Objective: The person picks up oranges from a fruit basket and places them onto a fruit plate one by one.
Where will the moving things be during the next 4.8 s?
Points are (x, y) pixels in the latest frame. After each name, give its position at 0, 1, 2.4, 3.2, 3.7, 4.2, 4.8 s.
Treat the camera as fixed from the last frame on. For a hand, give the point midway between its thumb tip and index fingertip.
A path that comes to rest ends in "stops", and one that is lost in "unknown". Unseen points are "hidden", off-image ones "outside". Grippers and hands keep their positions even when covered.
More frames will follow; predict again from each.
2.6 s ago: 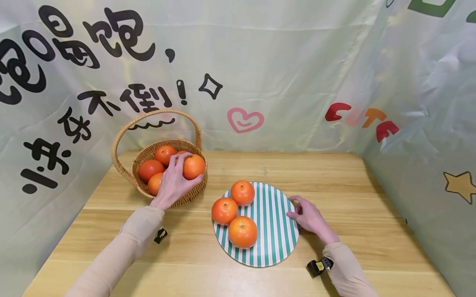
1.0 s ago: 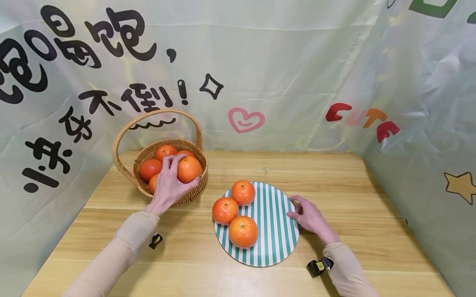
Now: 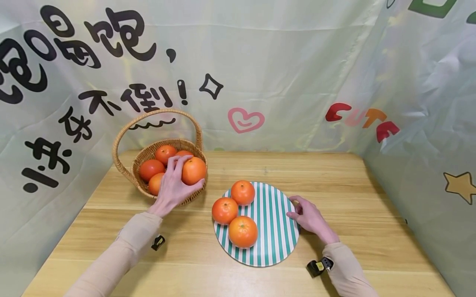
large orange: (193, 171) (198, 172) (215, 175) (226, 179) (231, 183) (234, 185) (236, 185)
left hand: (201, 169) (205, 169) (222, 175) (234, 180) (240, 184) (242, 185) (244, 186)

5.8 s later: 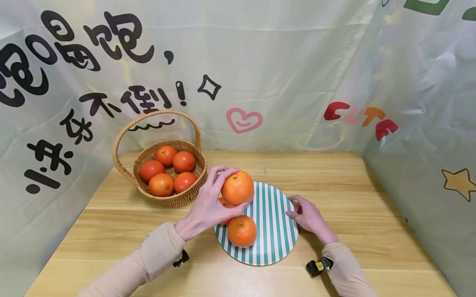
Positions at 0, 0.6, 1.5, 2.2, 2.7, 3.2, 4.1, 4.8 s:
large orange: (237, 188) (239, 189) (240, 191) (240, 190) (244, 193) (257, 194) (261, 204) (260, 206)
left hand: (246, 189) (247, 191) (249, 192) (249, 192) (252, 195) (266, 194) (270, 205) (269, 207)

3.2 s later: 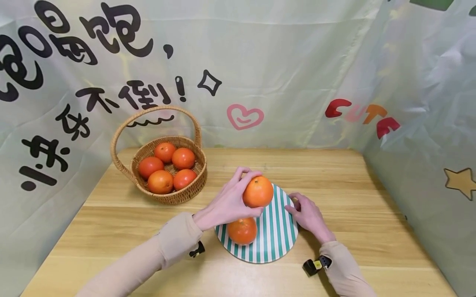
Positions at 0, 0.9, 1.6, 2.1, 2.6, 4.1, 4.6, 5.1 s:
large orange: (258, 192) (261, 202) (261, 204) (260, 206) (258, 207) stops
left hand: (268, 192) (272, 203) (270, 205) (270, 208) (268, 208) (196, 150) (188, 151) (191, 154)

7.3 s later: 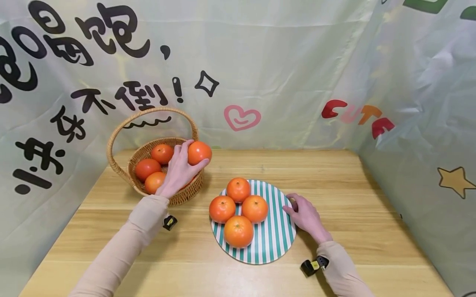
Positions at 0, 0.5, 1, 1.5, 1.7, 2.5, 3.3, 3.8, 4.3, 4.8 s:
orange: (199, 153) (212, 158) (223, 162) (235, 162) (244, 164) (260, 175) (265, 181) (270, 187) (269, 187) (266, 187)
left hand: (204, 150) (218, 154) (228, 159) (241, 161) (250, 163) (269, 175) (273, 181) (273, 186) stops

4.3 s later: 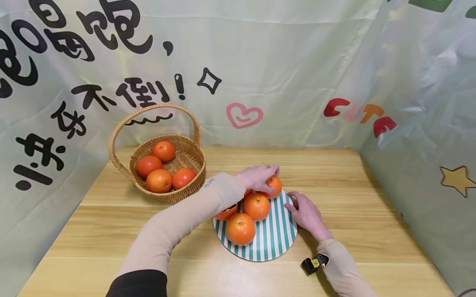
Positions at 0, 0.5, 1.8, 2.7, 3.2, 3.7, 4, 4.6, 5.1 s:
left hand: (280, 185) (279, 184) (211, 138) (166, 152) (167, 153) unknown

